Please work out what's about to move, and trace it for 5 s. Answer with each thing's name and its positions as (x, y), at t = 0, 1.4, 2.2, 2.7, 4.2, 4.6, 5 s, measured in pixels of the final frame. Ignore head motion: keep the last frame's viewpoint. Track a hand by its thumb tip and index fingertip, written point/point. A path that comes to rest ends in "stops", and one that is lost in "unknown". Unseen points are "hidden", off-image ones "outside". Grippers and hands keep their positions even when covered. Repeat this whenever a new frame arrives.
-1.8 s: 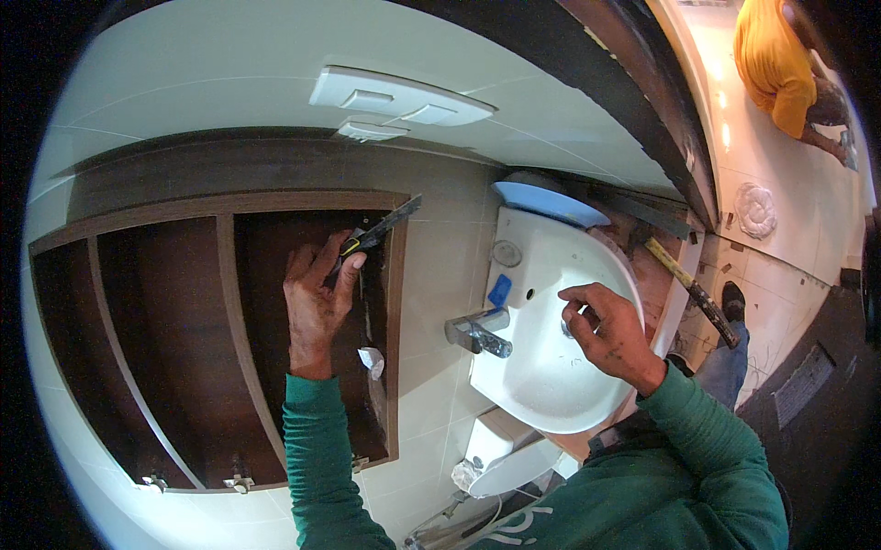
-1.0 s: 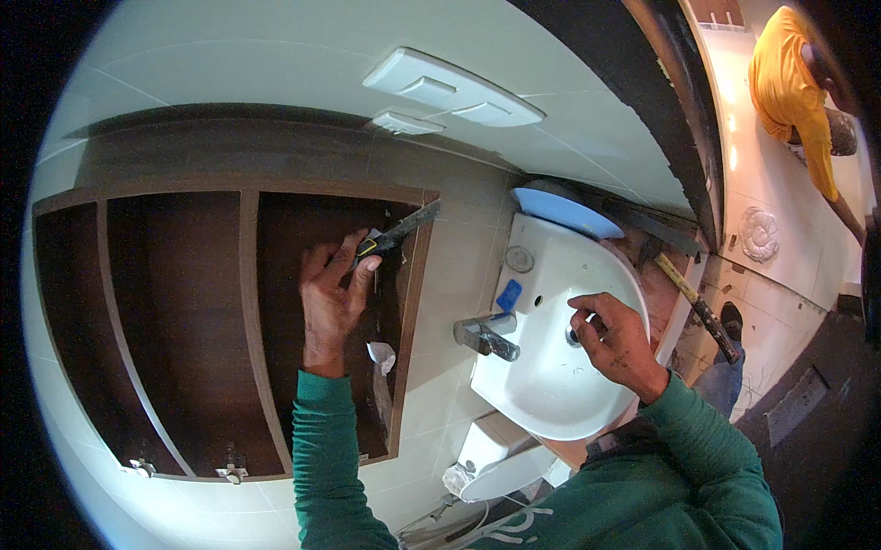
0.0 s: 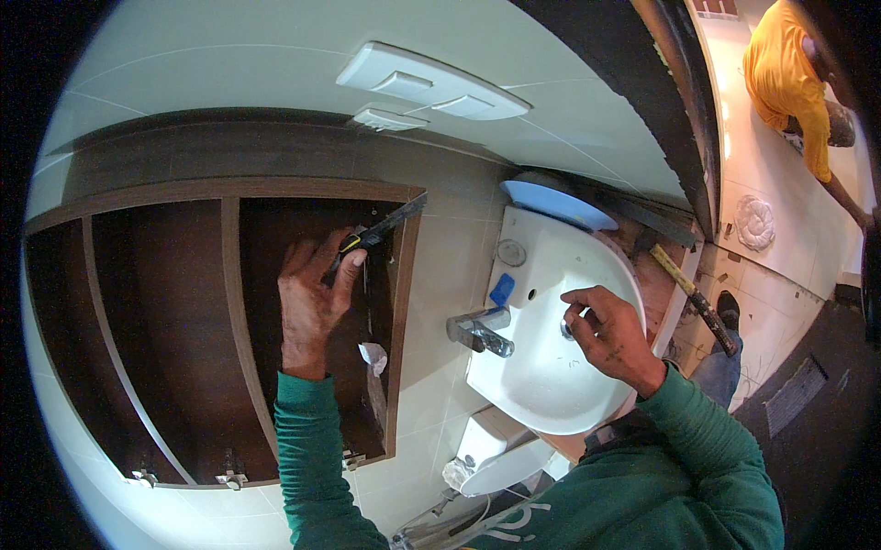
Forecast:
black and yellow utility knife: (370, 236) (354, 241) (376, 237) (365, 242) (349, 240) stops
claw hammer with yellow and black handle: (681, 279) (681, 279) (676, 275) (680, 275) (621, 320) (620, 323) (581, 308)
left hand: (363, 254)/(345, 233) (353, 258)/(331, 238) (369, 257)/(351, 236) (360, 256)/(342, 236) (342, 257)/(323, 243) (348, 255)/(325, 245) (350, 252)/(325, 243)
right hand: (573, 318)/(570, 300) (685, 316)/(695, 283) (686, 312)/(696, 281) (688, 304)/(695, 291) (633, 355)/(636, 332) (632, 357)/(634, 336) (585, 340)/(567, 347)

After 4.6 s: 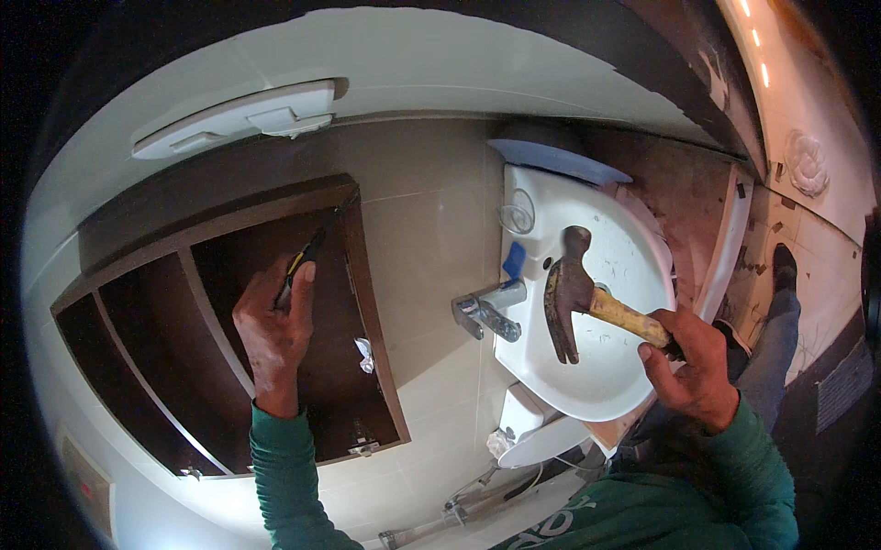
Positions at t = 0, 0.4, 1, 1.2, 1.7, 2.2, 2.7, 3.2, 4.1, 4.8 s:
claw hammer with yellow and black handle: (624, 318) (560, 300) (481, 265) (463, 267) (437, 250) (421, 255) (409, 252) (402, 246) (400, 244) (424, 249)
left hand: (307, 265)/(290, 256) (307, 263)/(288, 256) (307, 258)/(288, 251) (306, 257)/(289, 249) (310, 254)/(298, 252) stops
right hand: (650, 351)/(654, 323) (576, 339)/(564, 340) (487, 309)/(484, 331) (470, 309)/(470, 325) (445, 287)/(447, 301) (430, 292)/(437, 296) (423, 290)/(436, 297) (423, 279)/(437, 293) (424, 273)/(441, 286) (448, 279)/(454, 292)

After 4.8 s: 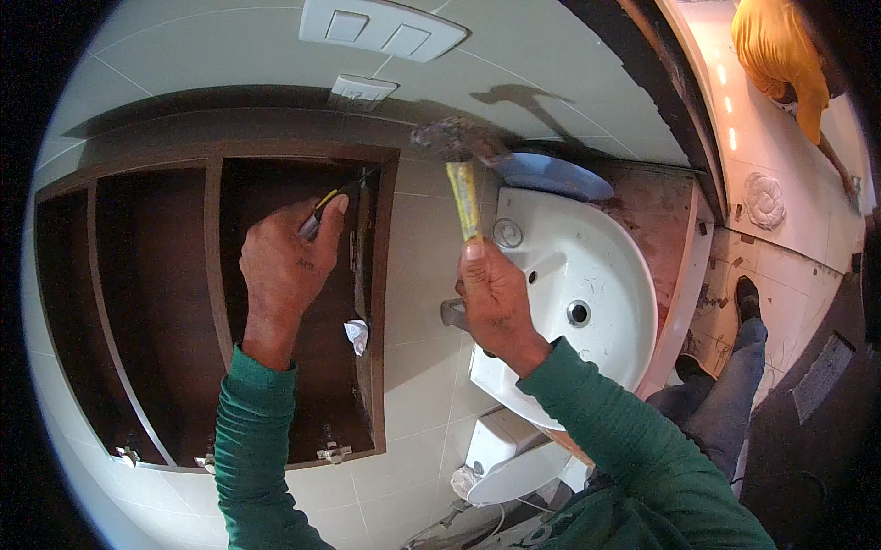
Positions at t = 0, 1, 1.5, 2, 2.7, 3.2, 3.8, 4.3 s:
black and yellow utility knife: (333, 198) (340, 194) (405, 207) (518, 424) (516, 448) (528, 457) (555, 439) (357, 165)
claw hammer with yellow and black handle: (465, 199) (519, 204) (661, 255) (688, 257) (666, 207) (671, 221) (679, 244) (679, 244)
left hand: (339, 201)/(319, 215) (345, 198)/(320, 215) (404, 235)/(366, 242) (551, 434)/(529, 438) (534, 457)/(529, 464) (551, 458)/(547, 476) (579, 441)/(582, 441) (522, 177)/(510, 168)
right hand: (466, 249)/(463, 274) (533, 256)/(533, 276) (677, 281)/(688, 270) (706, 281)/(716, 268) (696, 229)/(695, 200) (442, 161)/(420, 130) (433, 152)/(425, 134) (383, 168)/(352, 160)

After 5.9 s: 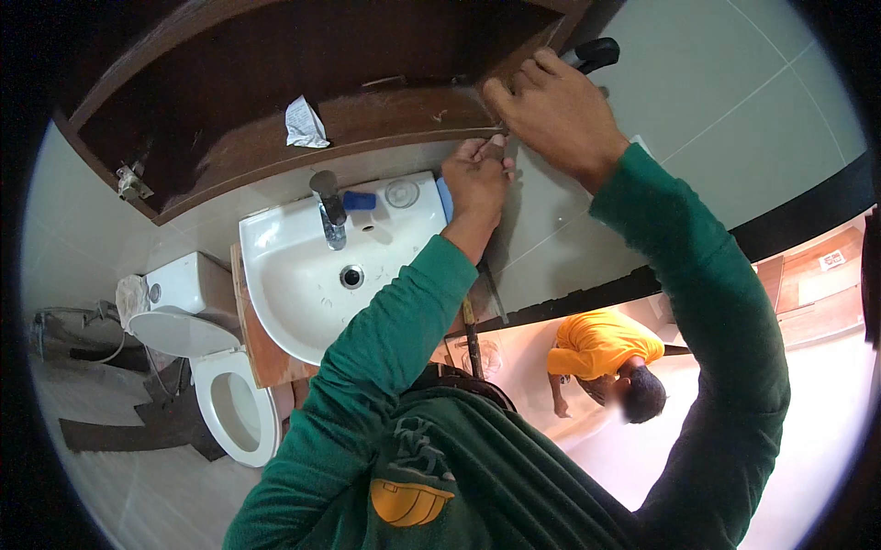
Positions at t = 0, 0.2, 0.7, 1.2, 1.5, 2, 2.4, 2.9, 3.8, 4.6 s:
black and yellow utility knife: (555, 69) (558, 74) (538, 81) (568, 96) (577, 100) (567, 92) (563, 105) (664, 125) (560, 308) (491, 326)
left hand: (501, 135)/(502, 142) (501, 133)/(503, 138) (502, 127)/(504, 134) (503, 126)/(506, 135) (500, 128)/(505, 135) (498, 128)/(502, 136) (504, 123)/(508, 136) (502, 130)/(505, 136) (447, 351)/(444, 352) (407, 299)/(405, 292)
right hand: (523, 110)/(518, 94) (527, 109)/(517, 93) (523, 112)/(511, 100) (546, 108)/(532, 95) (559, 105)/(540, 91) (549, 105)/(526, 90) (538, 126)/(525, 109) (628, 112)/(615, 91) (535, 308)/(542, 287) (475, 335)/(487, 320)

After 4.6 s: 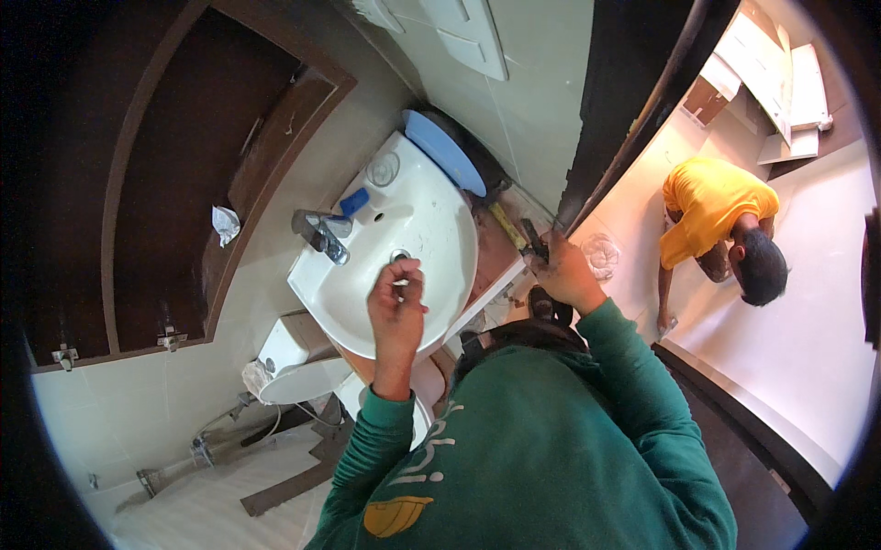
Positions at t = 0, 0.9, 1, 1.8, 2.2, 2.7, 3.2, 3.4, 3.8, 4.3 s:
black and yellow utility knife: (538, 245) (508, 222) (507, 220) hidden hidden hidden (446, 256) (446, 256) (446, 256) hidden
left hand: (417, 272)/(417, 265) (431, 301)/(432, 294) (410, 281)/(410, 273) (343, 108)/(329, 89) (345, 106)/(335, 91) (345, 109)/(340, 102) (368, 153)/(355, 155) (359, 133)/(351, 135) (359, 83)/(371, 95) (364, 85)/(373, 89)
right hand: (532, 259)/(541, 236) (489, 245)/(520, 225) (490, 250)/(518, 223) (401, 158)/(405, 138) (368, 104)/(367, 83) (373, 85)/(370, 92) (378, 74)/(378, 80) (380, 74)/(383, 79) (381, 68)/(384, 76) (380, 89)/(375, 93)

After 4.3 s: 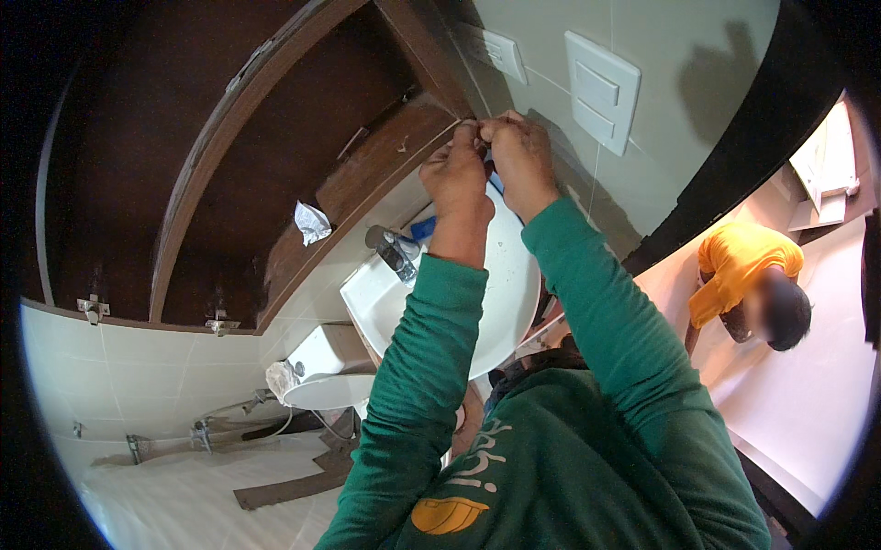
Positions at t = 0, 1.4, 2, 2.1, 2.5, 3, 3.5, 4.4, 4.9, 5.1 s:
left hand: (469, 122)/(476, 128) (452, 140)/(474, 137) (453, 142)/(476, 139) (450, 143)/(475, 139) (452, 142)/(473, 143) (447, 143)/(469, 140) (443, 139)/(461, 139) (475, 170)/(460, 162) (455, 141)/(444, 128) (453, 149)/(440, 136)
right hand: (484, 129)/(477, 132) (478, 121)/(475, 133) (471, 125)/(461, 138) (473, 124)/(464, 136) (465, 127)/(457, 136) (467, 124)/(461, 128) (462, 120)/(456, 127) (580, 255)/(580, 245) (640, 339)/(646, 342) (568, 290)/(567, 283)

